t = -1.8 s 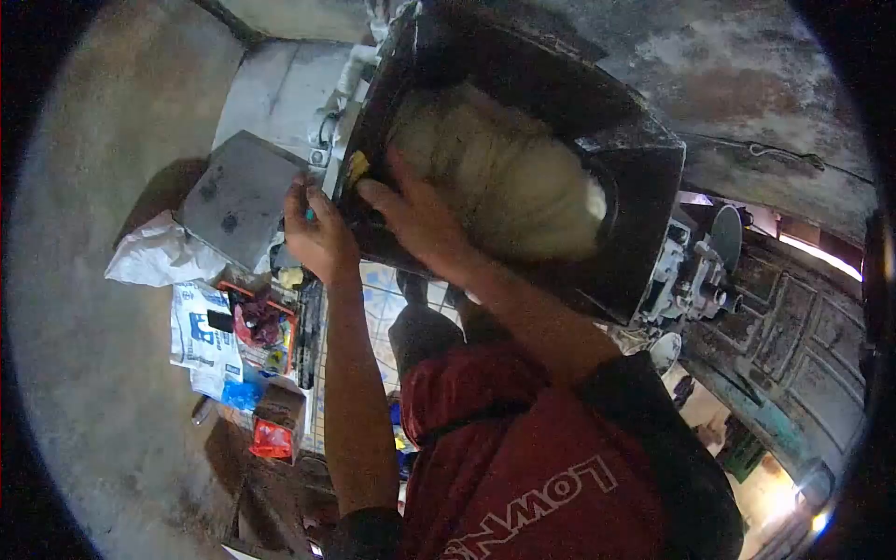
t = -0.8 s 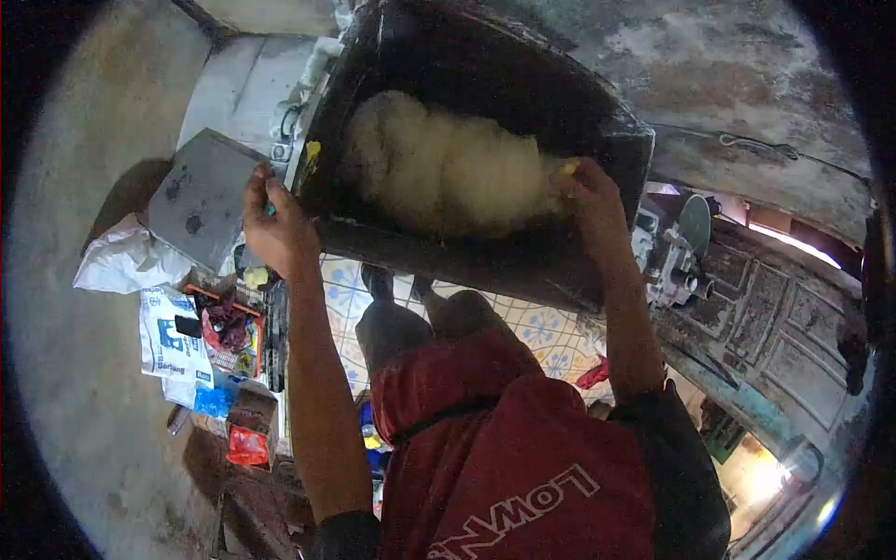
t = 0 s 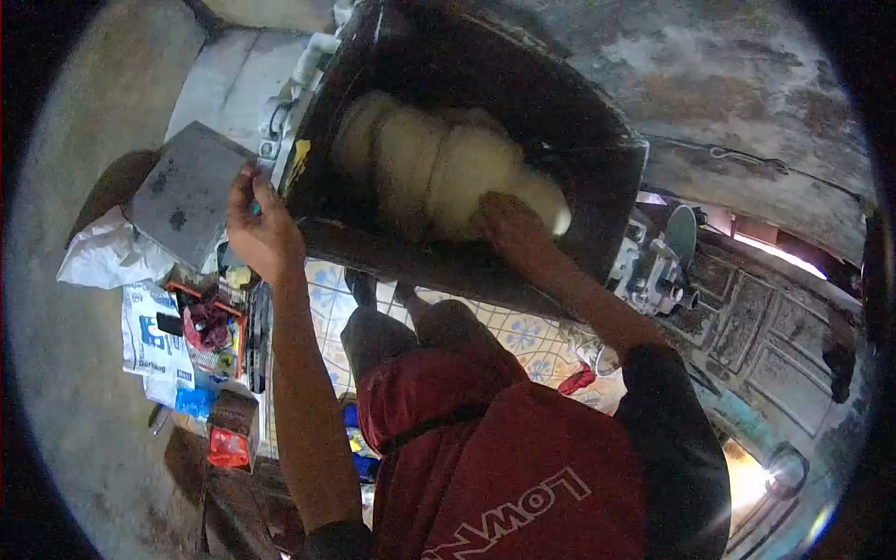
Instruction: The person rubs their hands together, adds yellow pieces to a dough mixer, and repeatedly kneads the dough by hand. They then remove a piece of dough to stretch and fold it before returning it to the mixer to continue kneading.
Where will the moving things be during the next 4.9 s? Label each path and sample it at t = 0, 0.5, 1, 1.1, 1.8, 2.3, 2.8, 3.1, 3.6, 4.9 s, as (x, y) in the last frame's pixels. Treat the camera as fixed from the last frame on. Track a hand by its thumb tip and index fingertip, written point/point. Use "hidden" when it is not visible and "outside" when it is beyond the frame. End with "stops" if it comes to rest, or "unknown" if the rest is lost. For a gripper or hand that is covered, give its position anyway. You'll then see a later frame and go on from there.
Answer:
left hand: (259, 180)/(251, 169) (262, 177)/(252, 167) (259, 184)/(251, 170) (260, 179)/(252, 167) (257, 179)/(247, 172) (246, 205)/(243, 194) (247, 202)/(247, 190) (250, 200)/(248, 189) (251, 200)/(250, 184) (252, 199)/(253, 183)
right hand: (480, 225)/(480, 201) (574, 204)/(571, 189) (520, 187)/(520, 178) (508, 187)/(513, 170) (463, 175)/(471, 161) (464, 170)/(471, 152) (431, 170)/(432, 144) (400, 237)/(402, 222) (575, 186)/(576, 174) (590, 213)/(586, 203)

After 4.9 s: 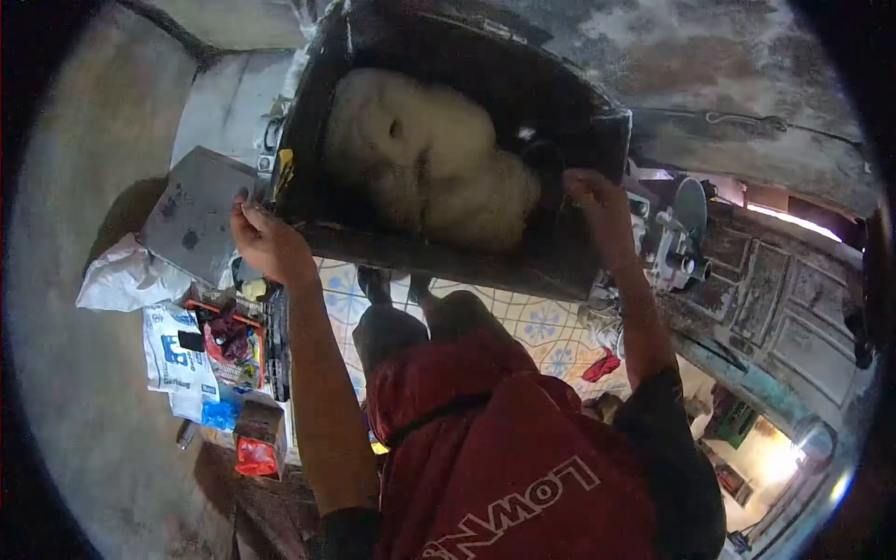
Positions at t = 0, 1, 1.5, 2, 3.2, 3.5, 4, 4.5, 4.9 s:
large pale dough mass: (427, 157) (408, 152) (407, 150) (420, 146) (420, 146) (405, 148) (422, 165) (432, 161) (409, 156)
yellow butter piece: (286, 161) (286, 161) (286, 161) (286, 161) (557, 181) hidden hidden hidden hidden
right hand: (571, 184)/(569, 175) (461, 153)/(470, 134) (372, 160)/(397, 125) (343, 145)/(353, 135) (568, 172)/(559, 166) (497, 183)/(500, 156) (542, 150)/(548, 134) (531, 163)/(535, 154) (478, 163)/(485, 141)

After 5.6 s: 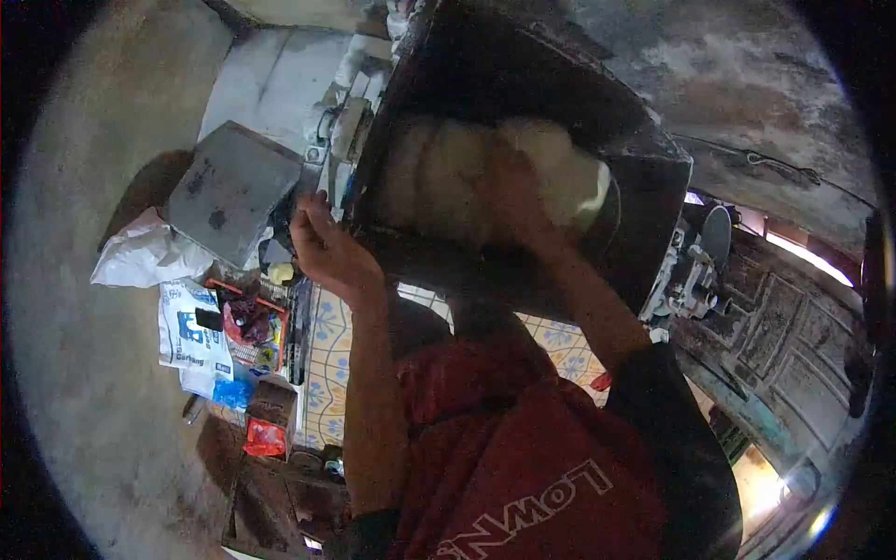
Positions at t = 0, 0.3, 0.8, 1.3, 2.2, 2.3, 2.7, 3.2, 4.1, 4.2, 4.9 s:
large pale dough mass: (483, 179) (492, 160) (528, 187) (528, 187) (495, 169) (491, 169) (489, 182) (500, 170) (493, 184) (506, 183) (496, 169)
left hand: (311, 207)/(316, 195) (313, 208)/(314, 196) (334, 219)/(303, 200) (287, 242)/(295, 204) (316, 204)/(308, 197) stops
right hand: (462, 174)/(490, 137) (460, 193)/(490, 165) (321, 153)/(348, 164) (598, 139)/(532, 141) (513, 214)/(520, 172) (498, 232)/(500, 193) (603, 193)/(591, 187) (525, 228)/(519, 208) (518, 230)/(524, 194) (545, 231)/(549, 202) (545, 221)/(549, 216)

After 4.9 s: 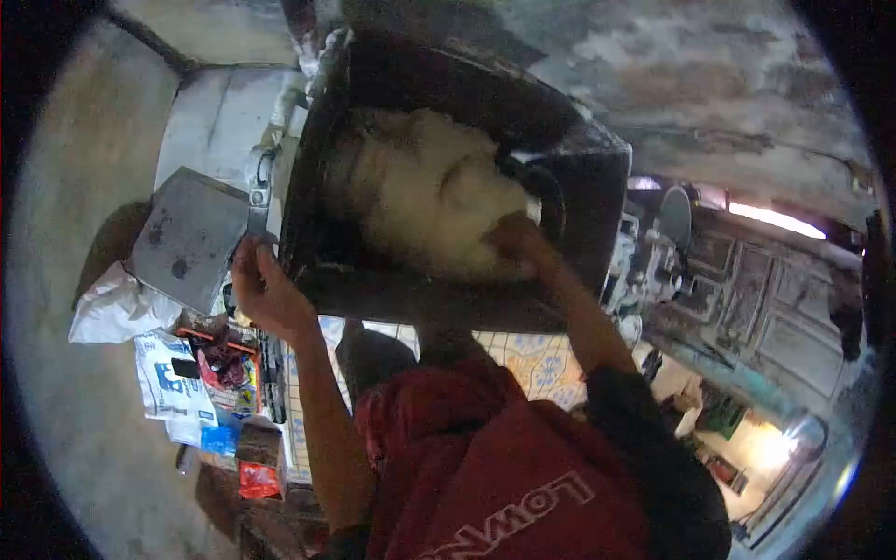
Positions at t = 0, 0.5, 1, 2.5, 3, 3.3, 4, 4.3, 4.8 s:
large pale dough mass: (431, 189) (416, 198) (424, 202) (430, 188) (432, 205) (431, 191) (423, 192) stops
right hand: (487, 233)/(492, 227) (557, 172)/(560, 147) (512, 220)/(507, 212) (472, 225)/(488, 191) (571, 230)/(572, 221) (480, 239)/(484, 206) (521, 252)/(522, 233) (527, 231)/(529, 223) (518, 257)/(515, 240)

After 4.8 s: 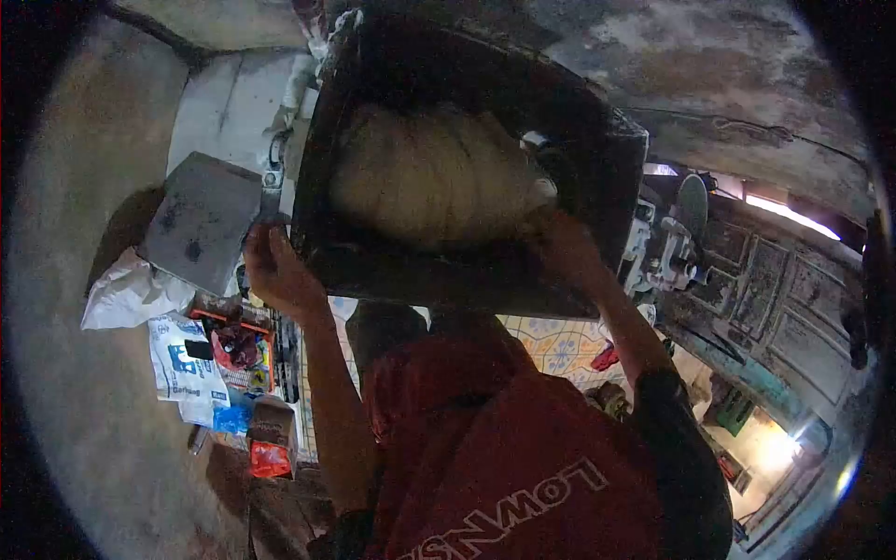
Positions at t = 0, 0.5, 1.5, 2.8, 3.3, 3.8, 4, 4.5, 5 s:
large pale dough mass: (438, 176) (440, 187) (468, 179) (439, 172) (436, 185) (456, 177) stops
right hand: (533, 240)/(530, 222) (479, 208)/(453, 189) (553, 248)/(552, 238) (481, 249)/(465, 237) (507, 188)/(482, 168) (574, 211)/(572, 199) (560, 234)/(563, 228) (548, 251)/(552, 243) (547, 253)/(550, 238)

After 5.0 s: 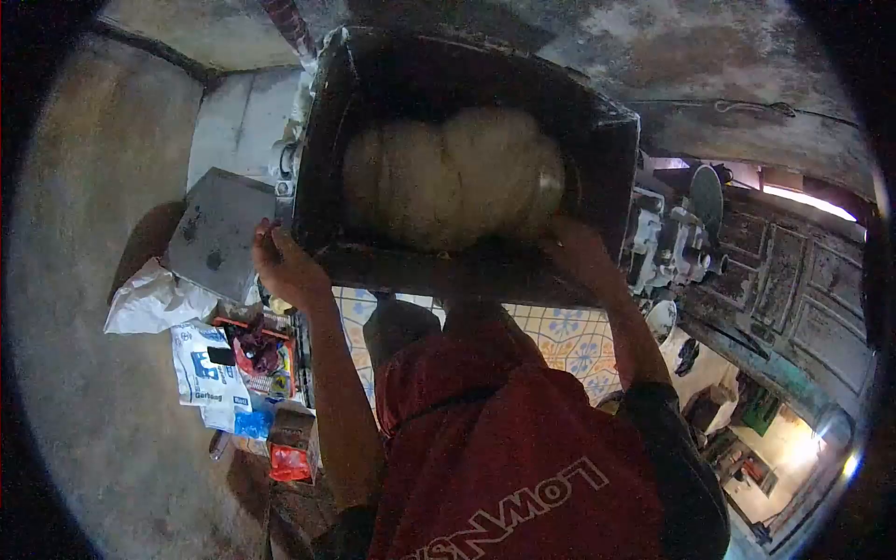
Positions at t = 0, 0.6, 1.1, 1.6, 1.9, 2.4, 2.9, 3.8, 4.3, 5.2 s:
large pale dough mass: (451, 179) (445, 177) (445, 179) (455, 178) (455, 178) (455, 178) (455, 178) (430, 168) (443, 187) (454, 175)
right hand: (545, 242)/(548, 228) (457, 210)/(440, 198) (532, 246)/(536, 210) (563, 253)/(566, 245) (567, 241)/(566, 234) (546, 242)/(550, 231) (516, 249)/(512, 229) (478, 249)/(455, 237) (509, 205)/(488, 188) (558, 236)/(557, 219)

